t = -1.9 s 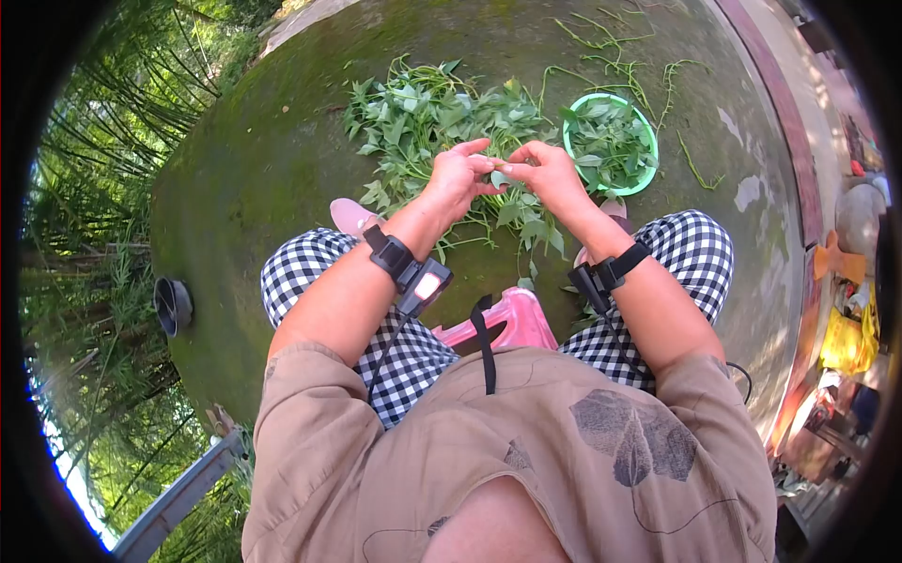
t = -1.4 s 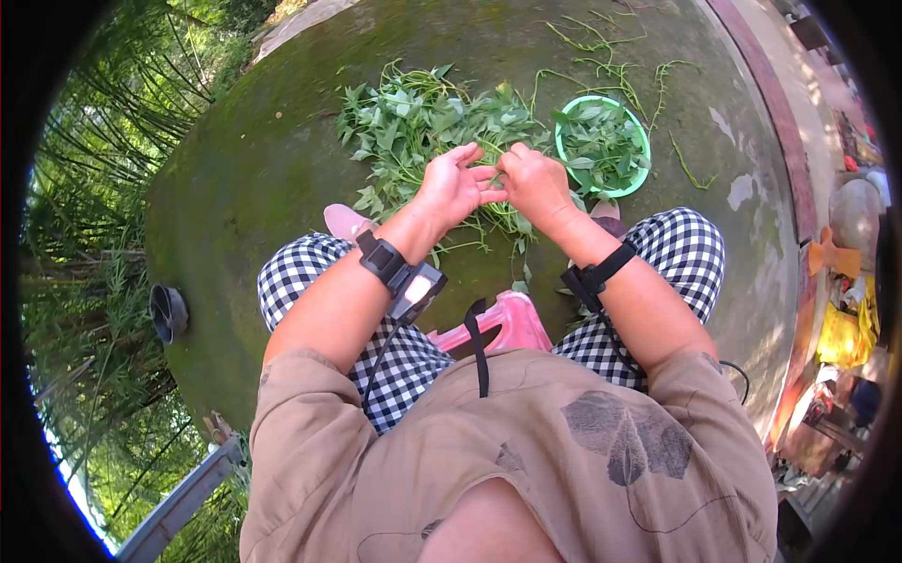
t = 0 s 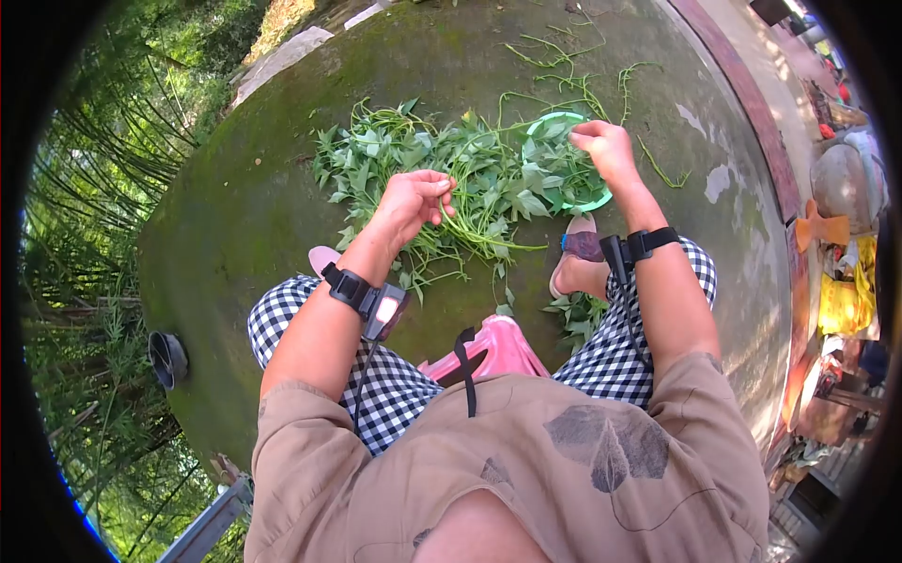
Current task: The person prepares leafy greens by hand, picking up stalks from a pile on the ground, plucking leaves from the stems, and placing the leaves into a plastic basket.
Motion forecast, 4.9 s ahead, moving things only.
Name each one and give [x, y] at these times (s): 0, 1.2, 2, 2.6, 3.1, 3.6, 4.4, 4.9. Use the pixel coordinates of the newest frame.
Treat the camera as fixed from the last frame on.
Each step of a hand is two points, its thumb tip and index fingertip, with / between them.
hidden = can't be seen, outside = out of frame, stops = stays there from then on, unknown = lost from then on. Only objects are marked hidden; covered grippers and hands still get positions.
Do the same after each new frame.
leafy green sprig: [555, 152] [764, 340] [611, 341] hidden hidden hidden hidden hidden
left hand: [446, 182]/[452, 186] [418, 221]/[422, 230] [454, 281]/[458, 279] [478, 279]/[484, 272] [459, 295]/[464, 264] [306, 237]/[319, 213] [288, 168]/[297, 161] [308, 162]/[316, 157]
right hand: [572, 136]/[575, 131] [777, 298]/[769, 305] [632, 328]/[632, 325] [701, 310]/[696, 298] [588, 282]/[602, 276] [721, 350]/[725, 344] outside [435, 173]/[432, 167]

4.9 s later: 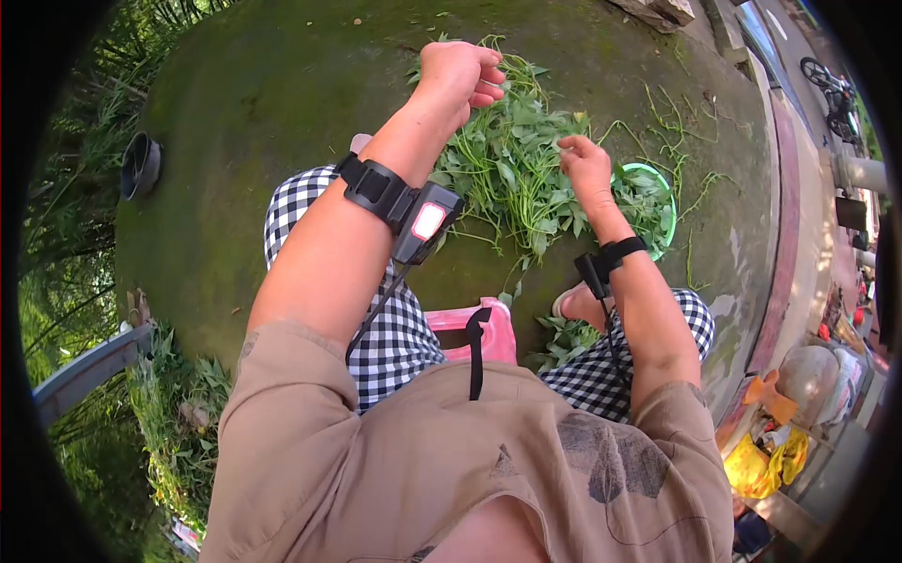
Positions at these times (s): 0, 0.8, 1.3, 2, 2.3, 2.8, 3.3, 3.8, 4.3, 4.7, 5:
leafy green stalk: hidden [543, 139] [576, 154] [668, 101] [651, 94] [644, 96] [640, 243] [620, 217] [615, 202] [605, 197] [610, 195]
left hand: [493, 58]/[499, 59] [498, 58]/[503, 60] [528, 76]/[534, 79] [621, 161]/[621, 157] [647, 142]/[656, 120] [610, 105]/[611, 95] [635, 224]/[636, 220] [610, 207]/[606, 203] [607, 190]/[603, 196] [599, 185]/[596, 190] [599, 192]/[595, 194]
right hand: [561, 153]/[559, 146] [546, 173]/[548, 156] [610, 202]/[604, 188] [680, 170]/[674, 155] [654, 164]/[644, 147] [655, 169]/[648, 162] [661, 264]/[660, 258] [634, 227]/[633, 223] [626, 216]/[624, 213] [617, 210]/[617, 208] [626, 207]/[625, 207]

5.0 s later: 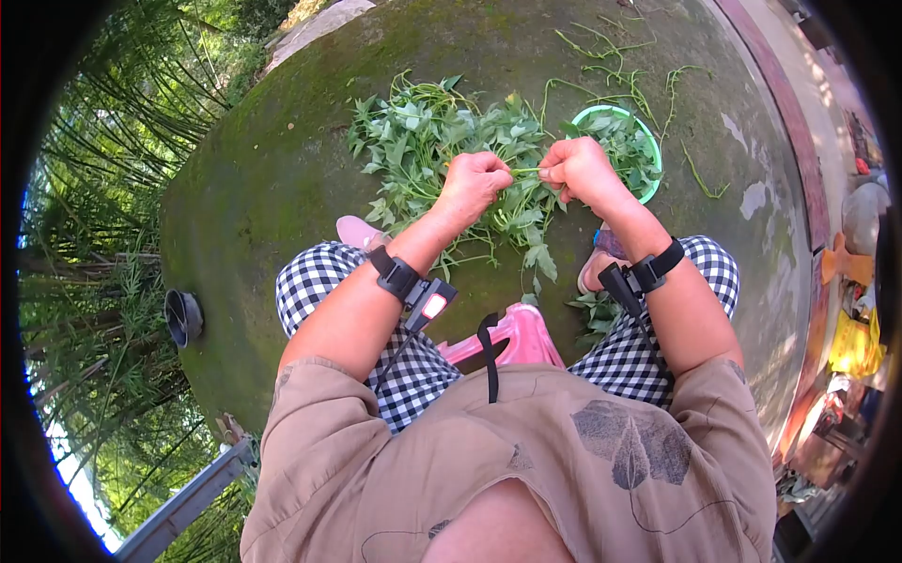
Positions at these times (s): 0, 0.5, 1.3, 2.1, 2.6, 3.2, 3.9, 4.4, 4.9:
leafy green stalk: [521, 172] [511, 173] [531, 159] [523, 134] [536, 116] [522, 165] [514, 169] [533, 162] [525, 174]
left hand: [508, 176]/[508, 179] [491, 165]/[492, 171] [378, 87]/[387, 86] [530, 174]/[523, 164] [511, 168]/[512, 160] [512, 169]/[519, 171] [495, 169]/[500, 175] [443, 114]/[446, 114] [517, 171]/[522, 183]
right hand: [542, 173]/[544, 173] [532, 187]/[535, 183] [567, 167]/[568, 169] [545, 142]/[543, 142] [569, 124]/[566, 126] [531, 146]/[531, 145] [527, 165]/[530, 162] [550, 151]/[550, 153] [528, 162]/[526, 163]

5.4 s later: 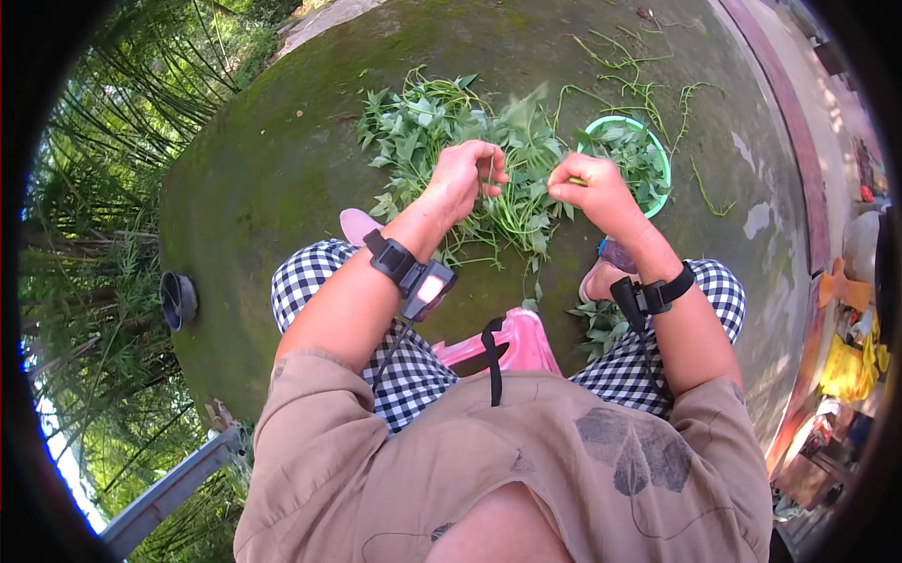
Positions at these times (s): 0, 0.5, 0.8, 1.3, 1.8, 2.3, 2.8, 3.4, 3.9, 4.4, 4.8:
leafy green stalk: [538, 148] [543, 207] [549, 193] [558, 218] [590, 181] [546, 178] [539, 186] [539, 183] [537, 177] [564, 179] [556, 179]
short green stem pieces: hidden hidden hidden hidden hidden hidden hidden hidden hidden [463, 135] [511, 167]
left hand: [489, 148]/[498, 156] [539, 201]/[536, 204] [539, 195]/[532, 198] [509, 162]/[503, 169] [493, 141]/[499, 146] [512, 169]/[516, 173] [523, 189]/[525, 194] [527, 185]/[529, 188] [510, 171]/[512, 176] [451, 116]/[459, 114] [527, 179]/[528, 178]
right hand: [556, 186]/[555, 182] [553, 199]/[549, 196] [556, 166]/[554, 164] [558, 189]/[567, 199] [568, 170]/[568, 170] [542, 201]/[552, 205] [540, 202]/[548, 199] [539, 193]/[545, 199] [535, 200]/[543, 203] [557, 198]/[561, 201] [550, 198]/[552, 198]

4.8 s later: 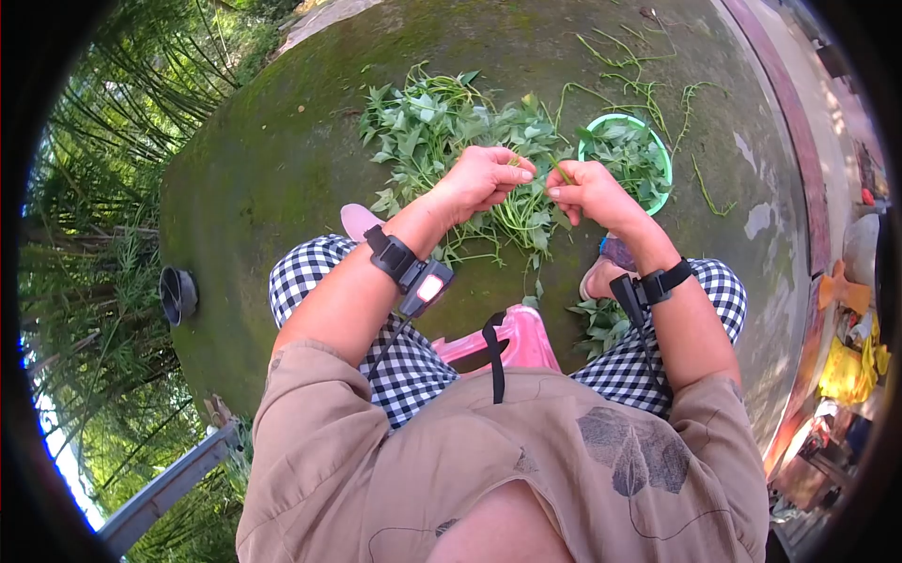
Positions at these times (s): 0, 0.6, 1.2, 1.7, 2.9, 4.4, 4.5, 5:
leafy green stalk: [558, 175] [547, 182] [605, 169] [664, 184] [598, 148] hidden hidden hidden
short green stem pieces: [513, 162] [529, 186] hidden hidden hidden [547, 177] [604, 168] hidden
left hand: [528, 175]/[530, 173] [535, 190]/[534, 191] [521, 208]/[522, 209] [539, 237]/[547, 236] [550, 253]/[545, 255] [551, 154]/[563, 163] [601, 132]/[614, 143] [576, 119]/[579, 125]
right hand: [552, 194]/[553, 194] [544, 196]/[551, 192] [603, 152]/[605, 154] [672, 153]/[667, 152] [604, 122]/[612, 123] [592, 315]/[584, 304] [611, 303]/[604, 296] [602, 274]/[597, 273]

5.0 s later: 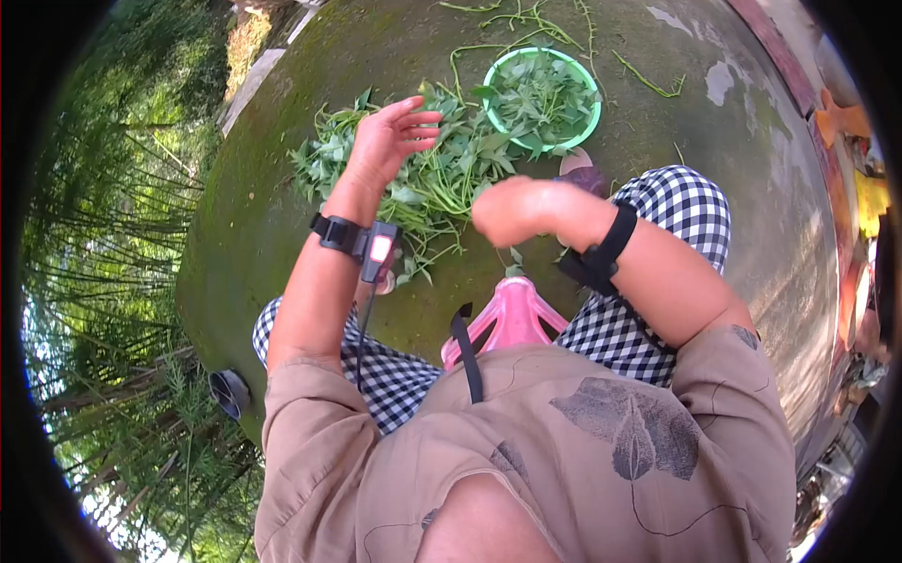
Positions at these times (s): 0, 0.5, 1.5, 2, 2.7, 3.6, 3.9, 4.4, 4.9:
long branching leafy stalk: hidden [467, 201] [400, 187] [358, 159] [407, 199] [401, 198] [398, 141] [378, 156] [377, 155]
left hand: [407, 102]/[424, 101] [289, 178]/[305, 167] [315, 170]/[326, 165] [367, 173]/[351, 138] [360, 142]/[395, 145] [352, 146]/[382, 137] [333, 159]/[343, 155] [315, 137]/[326, 131] [313, 141]/[320, 147]
right hand: [503, 232]/[505, 231] [480, 219]/[482, 216] [452, 152]/[443, 148] [385, 122]/[377, 119] [383, 127]/[395, 129] [390, 162]/[395, 164] [389, 95]/[391, 101] [368, 135]/[372, 139] [369, 140]/[383, 143]

